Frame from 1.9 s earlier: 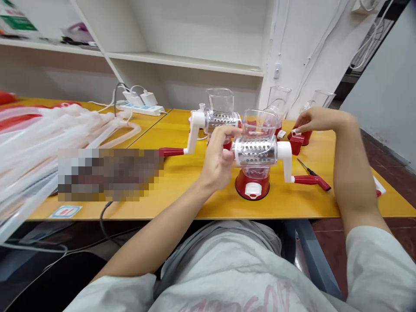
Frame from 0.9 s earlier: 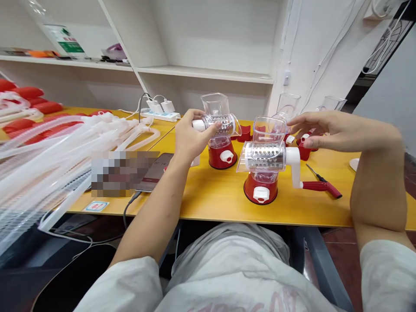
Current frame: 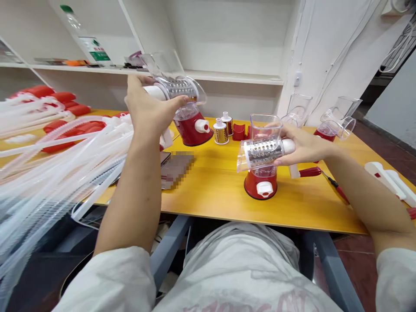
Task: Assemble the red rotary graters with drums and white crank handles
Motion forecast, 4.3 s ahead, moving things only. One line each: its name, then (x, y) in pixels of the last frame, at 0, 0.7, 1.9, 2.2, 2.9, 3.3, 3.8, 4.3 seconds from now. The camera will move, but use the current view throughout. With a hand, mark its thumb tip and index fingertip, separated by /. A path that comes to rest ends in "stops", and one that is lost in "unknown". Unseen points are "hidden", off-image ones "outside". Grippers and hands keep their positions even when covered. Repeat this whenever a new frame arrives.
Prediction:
red rotary grater with drum and crank: (263, 158) (206, 132) (212, 135) (212, 134) (218, 133) stops
red rotary grater with drum and crank: hidden (183, 107) (194, 110) stops
red grater body with clear hopper: (294, 115) (294, 115) (293, 125) (285, 143) (283, 155) (279, 157) stops
right hand: (273, 168)/(259, 136) (190, 131)/(205, 107) (295, 93)/(304, 74) (282, 107)/(285, 99) (257, 131)/(278, 130) (261, 139)/(267, 124) (256, 143)/(272, 134) (254, 140)/(276, 134)

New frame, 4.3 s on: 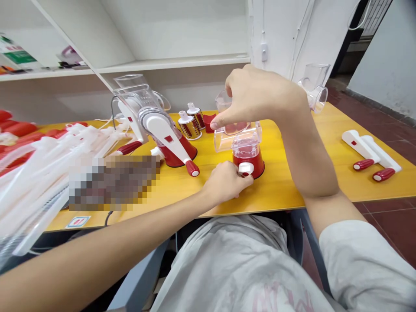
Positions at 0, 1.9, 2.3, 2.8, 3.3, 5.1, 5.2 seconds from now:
perforated steel grating drum: (188, 127) hidden hidden (171, 70) outside (234, 135) (234, 134)
right hand: (206, 128)/(235, 117) (230, 80)/(247, 90) (235, 79)/(246, 86) (230, 18)/(227, 18) (97, 38)/outside (219, 98)/(224, 99) (219, 97)/(224, 99)

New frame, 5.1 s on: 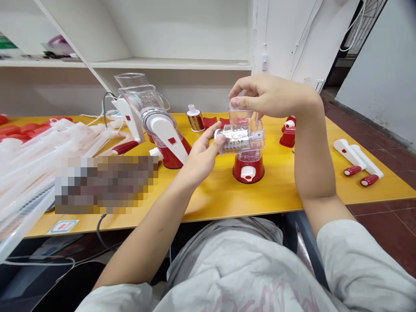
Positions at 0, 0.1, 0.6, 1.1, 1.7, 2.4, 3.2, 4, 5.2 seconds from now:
perforated steel grating drum: (237, 140) (237, 139) (236, 138) (242, 137) (245, 134) stops
white crank handle with red grip: (348, 155) (348, 155) (348, 155) (348, 155) (348, 155) (351, 155) (349, 139) (294, 148) (284, 151)
left hand: (223, 132)/(223, 120) (221, 130)/(222, 119) (221, 130)/(220, 117) (224, 132)/(230, 117) (235, 142)/(225, 122) (233, 140)/(224, 124) (230, 134)/(225, 125) (228, 136)/(223, 127) (225, 139)/(217, 123)
right hand: (229, 105)/(232, 106) (229, 104)/(232, 106) (229, 104)/(232, 105) (223, 109)/(232, 108) (231, 80)/(237, 86) (349, 149)/(352, 145) (339, 135)/(339, 127) (294, 135)/(285, 140) (287, 141)/(277, 146)

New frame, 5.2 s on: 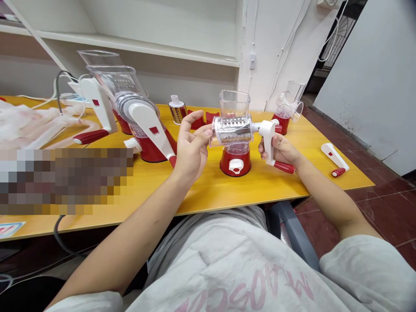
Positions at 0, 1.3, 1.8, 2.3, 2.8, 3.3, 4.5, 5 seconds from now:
white crank handle with red grip: (270, 146) (269, 145) (269, 144) (270, 143) (269, 143) (273, 134) (279, 142) (232, 184)
left hand: (214, 131)/(204, 116) (209, 127)/(200, 115) (208, 130)/(203, 120) (201, 122)/(196, 121) (213, 132)/(202, 119) (221, 135)/(203, 117) (222, 137)/(207, 118) (223, 138)/(213, 120)
right hand: (272, 136)/(263, 141) (271, 134)/(262, 147) (272, 138)/(261, 146) (276, 134)/(263, 149) (273, 130)/(262, 145) (282, 118)/(266, 139) (255, 148)/(266, 145) (236, 168)/(231, 170)

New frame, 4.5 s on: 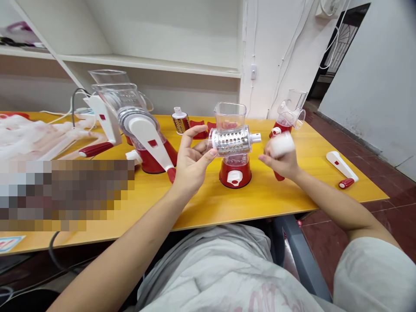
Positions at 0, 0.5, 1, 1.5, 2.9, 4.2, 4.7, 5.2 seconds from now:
white crank handle with red grip: (281, 151) (230, 195) (229, 208) (267, 143) (261, 160) (255, 163) (261, 161) hidden
left hand: (219, 149)/(205, 129) (220, 151)/(211, 132) (221, 153)/(212, 131) (212, 145)/(199, 127) (210, 132)/(212, 117) (213, 131)/(215, 124) (209, 139)/(213, 124) (223, 162)/(210, 133)
right hand: (255, 159)/(266, 155) (235, 179)/(231, 181) (235, 181)/(234, 188) (268, 142)/(261, 142) (262, 157)/(252, 160) (256, 156)/(249, 167) (276, 190)/(275, 183) unknown

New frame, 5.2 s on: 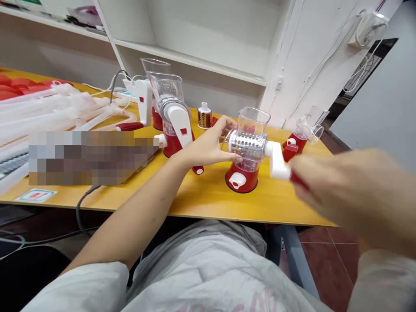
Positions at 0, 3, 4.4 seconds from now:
red grater body with clear hopper: (248, 153) (253, 139) (253, 139)
red grater body with clear hopper: (306, 131) (306, 131) (318, 129)
perforated steel grating drum: (248, 145) (255, 131) (255, 131)
left hand: (243, 161)/(236, 132) (232, 231)/(235, 223) unknown

